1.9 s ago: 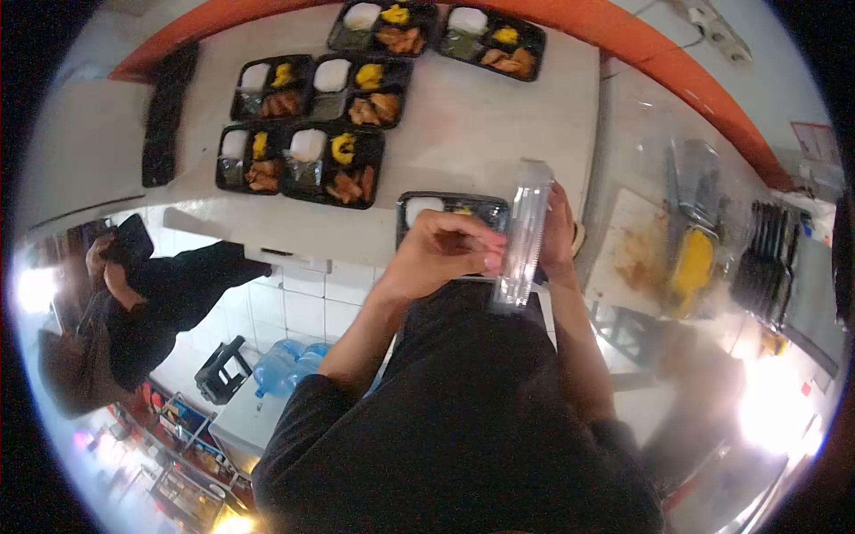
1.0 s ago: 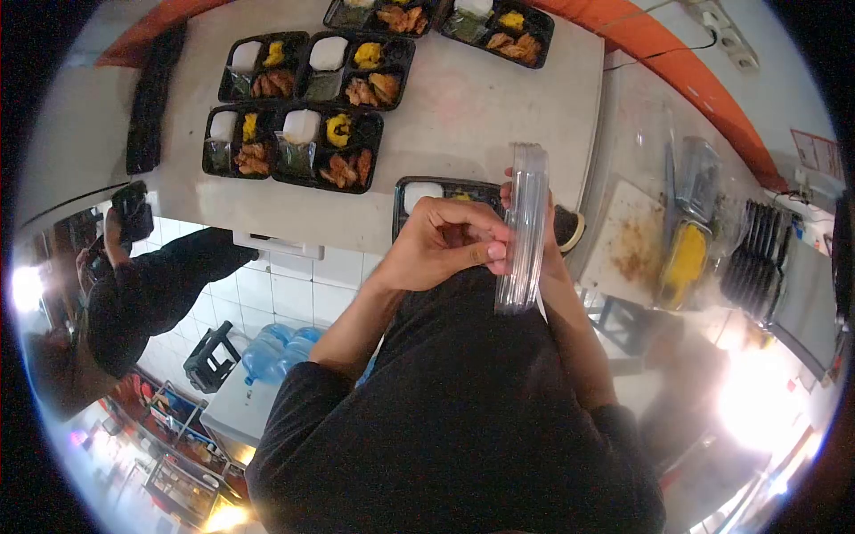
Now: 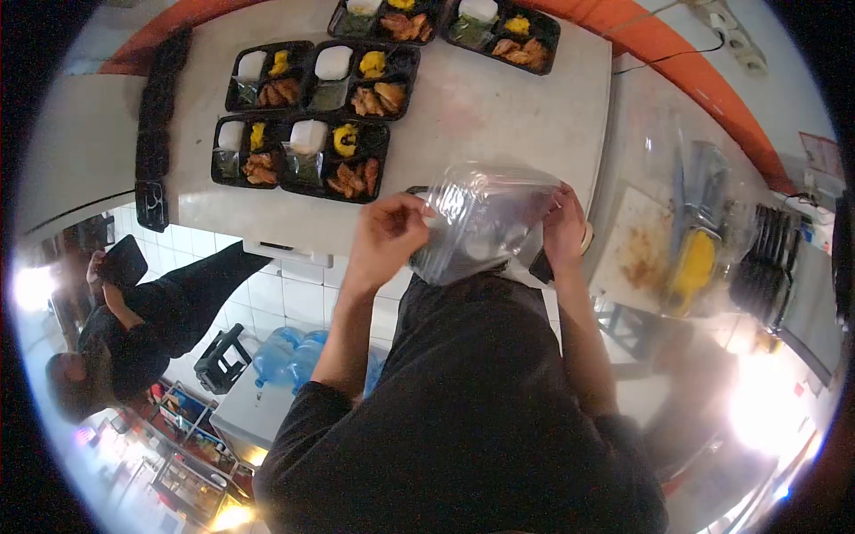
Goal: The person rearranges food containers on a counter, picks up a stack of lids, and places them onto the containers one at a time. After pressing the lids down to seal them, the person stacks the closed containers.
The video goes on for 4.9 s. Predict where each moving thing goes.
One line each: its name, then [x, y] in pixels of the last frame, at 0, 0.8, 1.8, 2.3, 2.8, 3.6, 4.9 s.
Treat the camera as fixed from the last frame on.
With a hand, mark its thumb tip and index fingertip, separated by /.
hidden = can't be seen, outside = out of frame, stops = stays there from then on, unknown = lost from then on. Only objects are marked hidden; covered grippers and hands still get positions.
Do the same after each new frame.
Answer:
stack of clear plastic lids: [484, 224] [449, 216] stops
black meal tray with rice and chicken: [502, 33] [502, 33] [502, 33] [502, 33] [502, 33] [517, 65] [520, 65]
clear plastic lid: hidden [484, 74] [520, 62] [522, 62] [519, 61] [609, 114] [521, 62]
left hand: [425, 219]/[428, 215] [398, 57]/[409, 62] [467, 48]/[459, 34] [484, 26]/[475, 13] [481, 26]/[474, 21] [524, 12]/[510, 17] [480, 32]/[477, 17]
right hand: [557, 189]/[552, 176] [550, 96]/[541, 89] [570, 82]/[576, 83] [563, 71]/[573, 49] [557, 46]/[562, 35] [656, 117]/[662, 112] [565, 46]/[568, 36]

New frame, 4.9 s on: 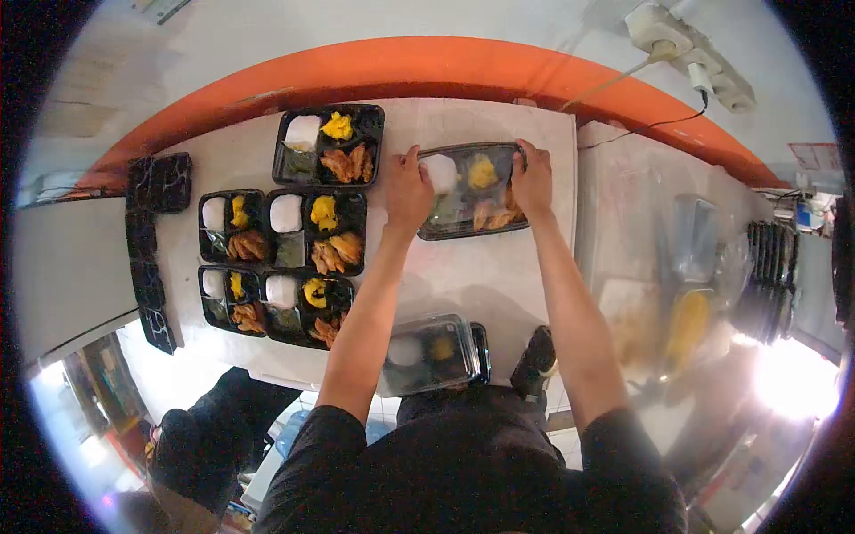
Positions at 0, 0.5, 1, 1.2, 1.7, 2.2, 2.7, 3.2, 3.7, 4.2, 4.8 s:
stack of clear plastic lids: [426, 354] [426, 354] [426, 354] [426, 354] [426, 354] [426, 354] [426, 354] [426, 354] [426, 354] [421, 353] [395, 372]
black meal tray with rice and chicken: [472, 191] [473, 191] [471, 187] [473, 188] [470, 200] [472, 207] [469, 219] [470, 212] stops
clear plastic lid: [472, 188] [474, 188] [473, 184] [474, 185] [471, 198] [473, 206] [470, 218] [471, 209] [475, 204] [471, 211] [471, 211]
black meal tray with clear lid: [437, 356] [437, 356] [437, 356] [437, 356] [437, 356] [437, 356] [437, 356] [437, 356] [437, 356] [434, 360] [534, 307]
left hand: [421, 164]/[416, 144] [416, 185]/[400, 166] [419, 197]/[411, 186] [414, 178]/[403, 155] [425, 149]/[422, 156] [468, 151]/[454, 159] [443, 156]/[428, 158] [403, 204]/[401, 211] [423, 219]/[414, 223] [384, 366]/[367, 358] [358, 384]/[355, 367]
right hand: [519, 152]/[521, 137] [531, 183]/[541, 168] [529, 194]/[530, 195] [531, 171]/[532, 167] [513, 141]/[518, 153] [507, 145]/[512, 154] [521, 163]/[522, 174] [548, 208]/[530, 229] [552, 210]/[535, 223] [480, 339]/[484, 337] [591, 296]/[593, 274]

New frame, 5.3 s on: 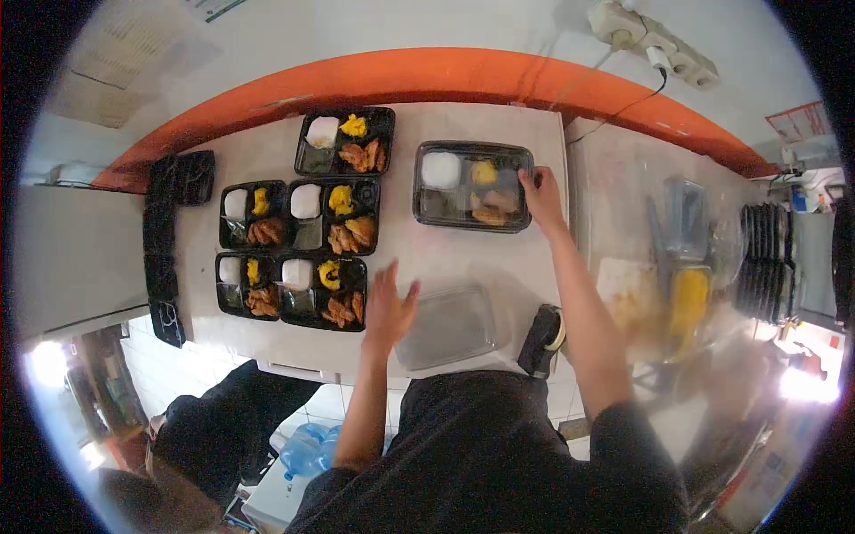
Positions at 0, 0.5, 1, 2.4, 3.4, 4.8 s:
stack of clear plastic lids: [446, 327] [446, 327] [441, 328] [518, 417] [483, 358] [643, 220]
black meal tray with clear lid: [473, 184] [496, 171] stops
left hand: [416, 283]/[392, 260] [451, 165]/[441, 164] [314, 318]/[296, 318] [489, 464]/[492, 458] [423, 365]/[416, 349] [354, 341]/[339, 322]
right hand: [523, 170]/[527, 172] [540, 165]/[549, 171] [463, 293]/[473, 274] [572, 344]/[568, 321] [533, 309]/[523, 304] [655, 238]/[664, 229]

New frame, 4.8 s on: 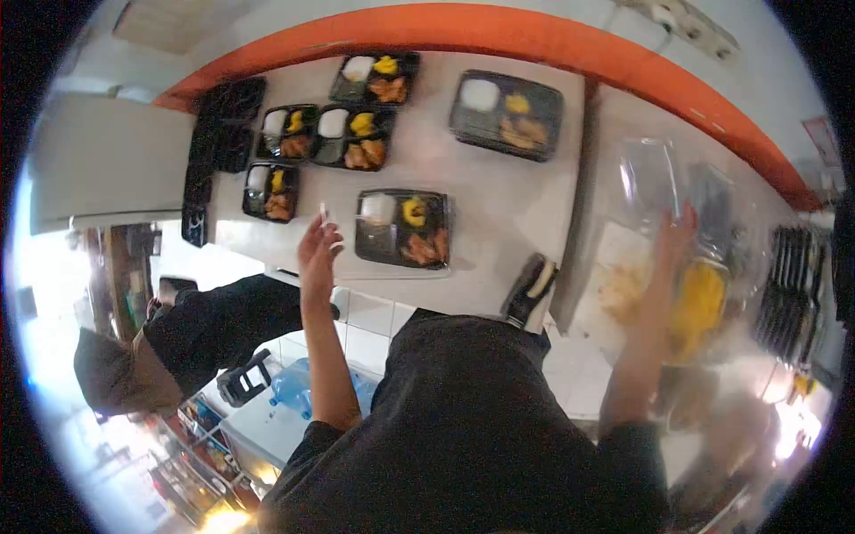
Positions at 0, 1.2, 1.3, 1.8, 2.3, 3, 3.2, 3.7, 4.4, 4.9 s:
black meal tray with rice and chicken: [403, 228] [387, 226] [386, 226] [362, 224] stops
clear plastic lid: [390, 235] [474, 249] [468, 248] [394, 225] [397, 227] [398, 233] [398, 229] [404, 225] stops
left hand: [332, 227]/[326, 211] [402, 176]/[398, 175] [403, 181]/[399, 178] [359, 186]/[359, 187] [359, 202]/[361, 185] [355, 249]/[358, 244] [356, 249]/[358, 244] [353, 248]/[348, 236] [351, 235]/[348, 229] [358, 241]/[355, 234]
right hand: [663, 205]/[675, 199] [523, 262]/[521, 257] [519, 260]/[516, 254] [446, 217]/[458, 206] [441, 219]/[452, 191] [436, 267]/[442, 260] [439, 263]/[446, 254] [441, 264]/[445, 261] [439, 258]/[446, 249] [440, 252]/[450, 246]

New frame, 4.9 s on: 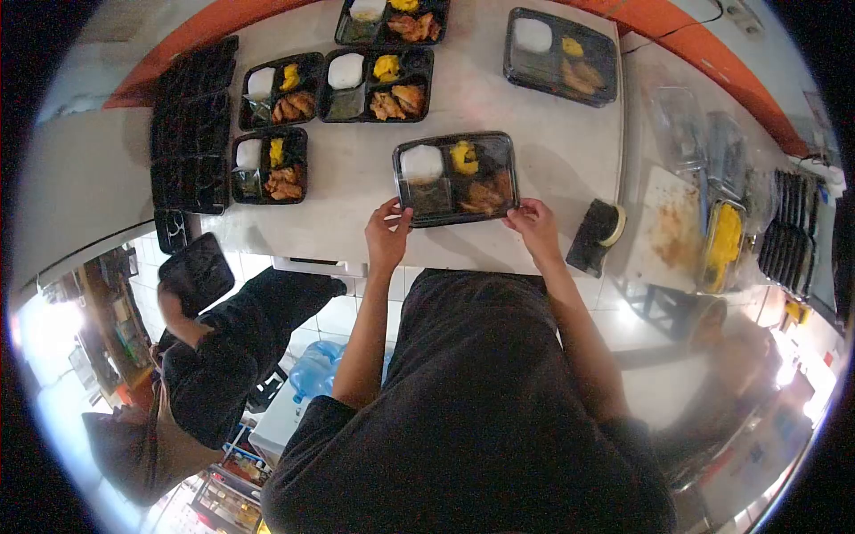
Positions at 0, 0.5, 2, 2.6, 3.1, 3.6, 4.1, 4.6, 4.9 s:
black meal tray with rice and chicken: [457, 179] [456, 175] [473, 212] [480, 220] [483, 210] [488, 205] [489, 202] [494, 204] [496, 198]
clear plastic lid: [457, 178] [456, 177] [475, 223] [478, 220] [478, 205] [482, 200] [484, 198] [489, 201] [492, 196]
left hand: [408, 208]/[399, 199] [409, 209]/[401, 197] [423, 192]/[425, 183] [427, 239]/[427, 244] [430, 230]/[424, 223] [443, 241]/[429, 224] [451, 245]/[432, 224] [453, 238]/[433, 205] [474, 188]/[457, 156]
right hand: [513, 207]/[518, 199] [512, 205]/[514, 195] [521, 180]/[519, 169] [533, 237]/[527, 239] [541, 229]/[537, 230] [540, 238]/[543, 229] [538, 233]/[545, 230] [537, 234]/[555, 207] [526, 188]/[544, 159]

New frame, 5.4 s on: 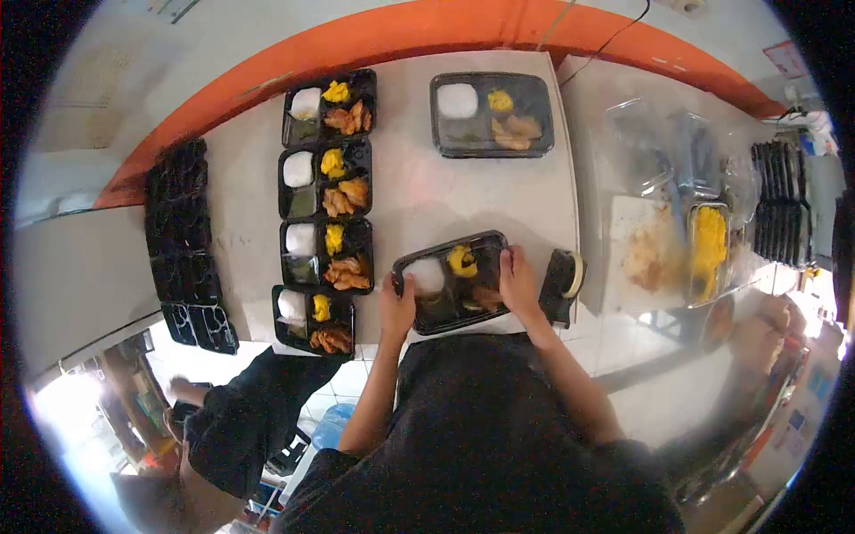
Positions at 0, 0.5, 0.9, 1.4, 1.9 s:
black meal tray with rice and chicken: [454, 282] [490, 110] stops
clear plastic lid: [454, 280] [490, 108] stops
black meal tray with rice and chicken: [314, 322] [314, 322] [314, 322] [334, 325] [430, 319]
left hand: [412, 272]/[397, 268] [445, 87]/[423, 83] [263, 221]/[249, 217] [296, 334]/[293, 318] [392, 347]/[383, 333]
right hand: [506, 247]/[508, 248] [545, 88]/[548, 91] [455, 205]/[456, 198] [561, 174]/[568, 171] [624, 165]/[631, 155]

